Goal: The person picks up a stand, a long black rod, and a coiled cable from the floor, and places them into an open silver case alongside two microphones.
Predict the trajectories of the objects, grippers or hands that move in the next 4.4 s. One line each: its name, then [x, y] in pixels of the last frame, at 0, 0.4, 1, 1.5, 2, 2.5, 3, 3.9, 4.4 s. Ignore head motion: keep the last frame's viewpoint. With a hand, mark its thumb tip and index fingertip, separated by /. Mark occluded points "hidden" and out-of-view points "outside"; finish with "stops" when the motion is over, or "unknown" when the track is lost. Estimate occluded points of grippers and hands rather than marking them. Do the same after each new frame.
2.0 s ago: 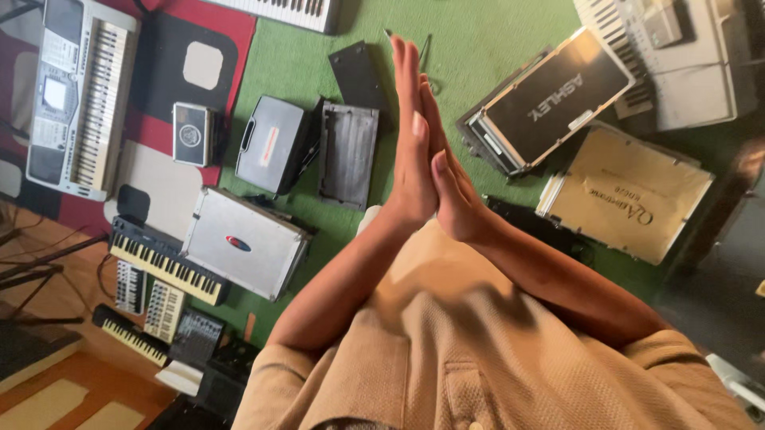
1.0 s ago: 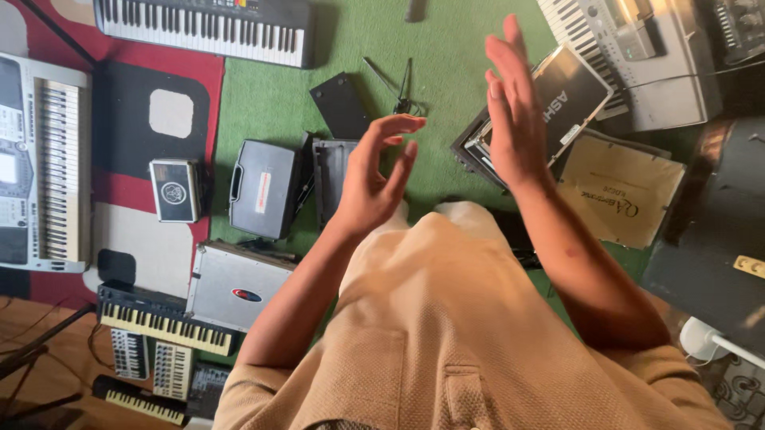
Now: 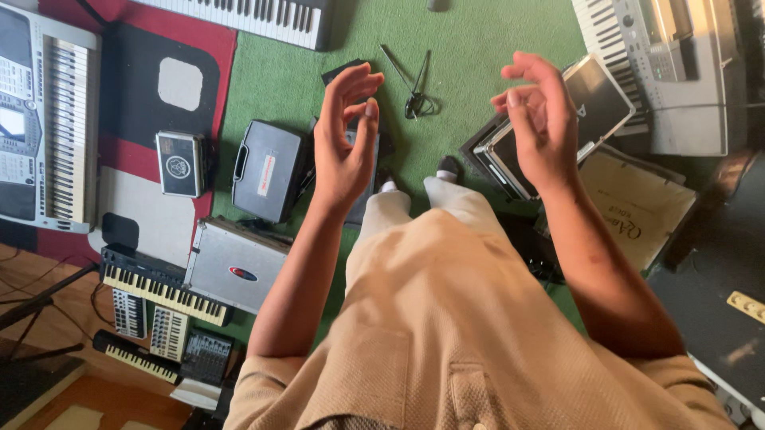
black coiled audio cable: [418, 106] [418, 106] [418, 106] [418, 106] [416, 108] [421, 109] [429, 107] [449, 133] [464, 136]
left hand: [372, 104]/[365, 68] [387, 84]/[378, 65] [403, 106]/[394, 96] [415, 103]/[403, 93] [410, 109]/[408, 105] [416, 109]/[409, 105] [417, 107]/[412, 105] [431, 159]/[413, 134] [460, 162]/[441, 125]
right hand: [511, 95]/[517, 60] [495, 83]/[498, 58] [447, 88]/[451, 70] [428, 89]/[433, 67] [418, 105]/[420, 89] [426, 110]/[427, 96] [444, 114]/[444, 91] [492, 158]/[494, 112] [508, 166]/[506, 120]

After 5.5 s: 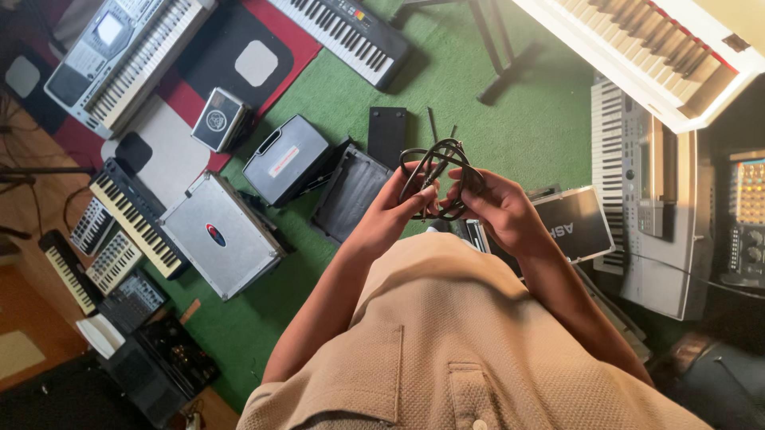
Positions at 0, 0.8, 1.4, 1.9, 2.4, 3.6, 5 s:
black coiled audio cable: [438, 177] [270, 261] [169, 319] [145, 375] outside outside outside
left hand: [427, 191]/[433, 172] [250, 264]/[263, 258] [150, 338]/[160, 326] [157, 378]/[153, 366] outside/[194, 425] outside outside
right hand: [469, 193]/[454, 177] [280, 245]/[276, 251] [165, 299]/[161, 298] [152, 379]/[125, 388] outside outside outside

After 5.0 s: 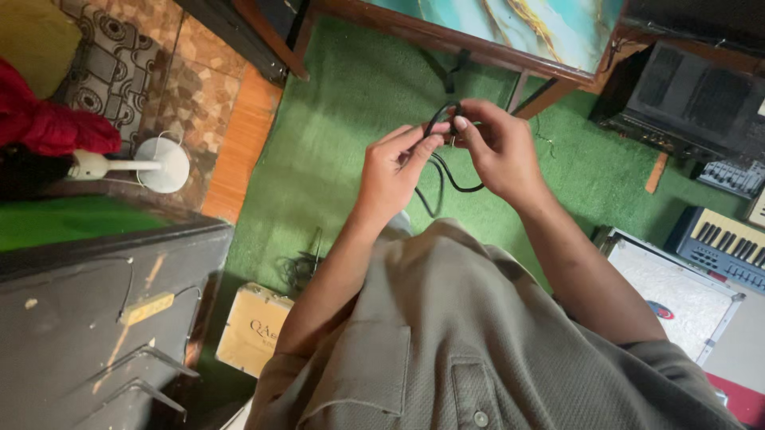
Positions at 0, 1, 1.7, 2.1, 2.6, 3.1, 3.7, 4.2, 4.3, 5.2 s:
black coiled audio cable: [445, 155] [386, 46] outside outside outside outside outside outside outside outside
left hand: [437, 140]/[444, 124] [365, 63]/[373, 30] outside outside outside outside outside outside outside outside
right hand: [460, 121]/[455, 108] [410, 14]/[405, 5] outside outside outside outside outside outside outside outside

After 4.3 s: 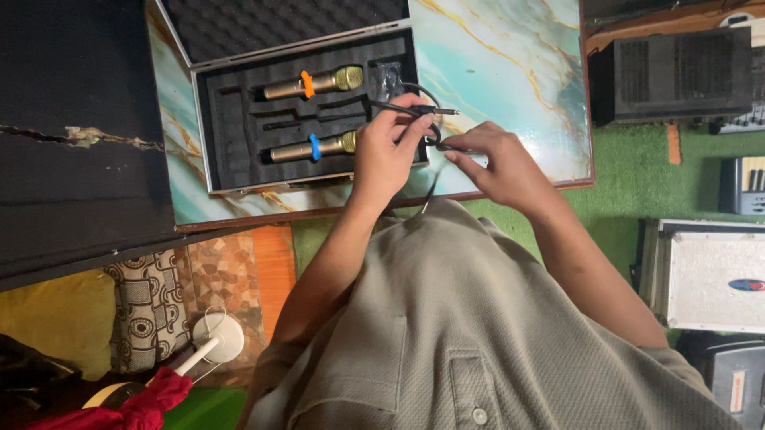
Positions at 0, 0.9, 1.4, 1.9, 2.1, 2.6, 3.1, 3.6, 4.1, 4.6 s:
black coiled audio cable: [426, 122] [432, 124] [430, 137] [426, 129] [427, 131] [434, 138] [435, 140] [443, 146] [442, 140] [432, 135]
left hand: [426, 120]/[423, 105] [330, 90]/[334, 86] [399, 106]/[395, 95] [420, 115]/[417, 110] [420, 114]/[403, 139] [436, 148]/[408, 102] [426, 132]/[425, 123] [426, 131]/[437, 144] [411, 115]/[425, 121] [401, 98]/[425, 79]
right hand: [448, 159]/[446, 146] [486, 144]/[482, 137] [457, 121]/[458, 90] [439, 126]/[448, 91] [442, 126]/[430, 103] [444, 125]/[439, 112] [445, 130]/[438, 104] [444, 130]/[440, 113] [446, 122]/[431, 78] [431, 126]/[440, 129]

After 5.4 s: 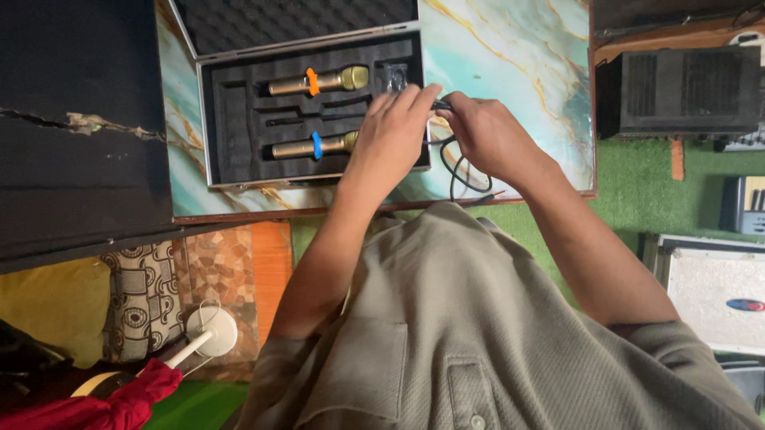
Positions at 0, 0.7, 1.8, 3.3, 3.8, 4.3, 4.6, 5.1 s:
black coiled audio cable: [452, 141] [452, 135] [442, 131] [433, 128] [435, 111] [437, 100] [452, 110] [444, 118]
left hand: [425, 113]/[441, 81] [428, 128]/[426, 107] [408, 87]/[420, 111] [405, 87]/[410, 98] [401, 65]/[399, 102] [403, 56]/[405, 84] [439, 75]/[445, 66] [444, 74]/[435, 97]
right hand: [447, 117]/[456, 113] [450, 113]/[453, 110] [443, 108]/[456, 113] [441, 130]/[452, 132] [439, 131]/[438, 117] [447, 103]/[437, 94] [450, 111]/[448, 94] [440, 117]/[446, 95]

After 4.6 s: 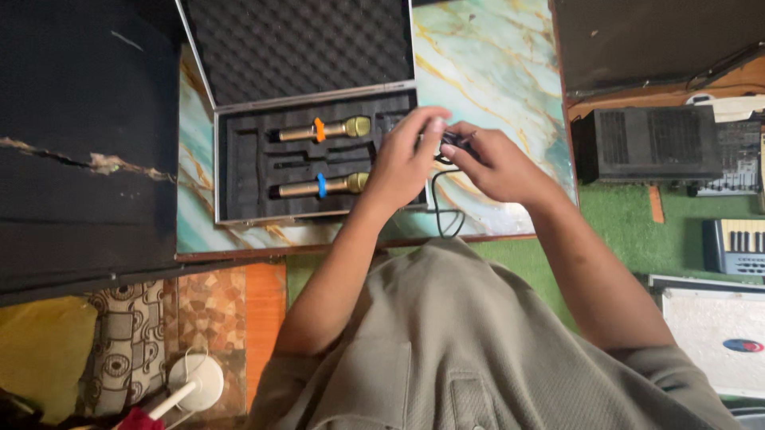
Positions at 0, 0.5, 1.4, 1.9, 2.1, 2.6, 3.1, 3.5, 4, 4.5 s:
black coiled audio cable: [447, 155] [440, 162] [443, 167] [438, 179] [435, 183] [440, 176] [437, 174] [441, 171] [454, 177] [454, 170]
left hand: [435, 126]/[440, 119] [439, 125]/[432, 144] [428, 134]/[434, 150] [443, 148]/[443, 156] [439, 149]/[442, 153] [438, 151]/[441, 163] [416, 145]/[410, 150] [422, 143]/[419, 155] [456, 185]/[471, 137] [450, 160]/[445, 145]
right hand: [445, 156]/[442, 142] [436, 161]/[441, 142] [445, 165]/[451, 162] [440, 174]/[446, 161] [437, 179]/[446, 162] [436, 189]/[443, 168] [441, 184]/[441, 171] [446, 175]/[446, 172] [454, 171]/[454, 174] [451, 160]/[461, 173]

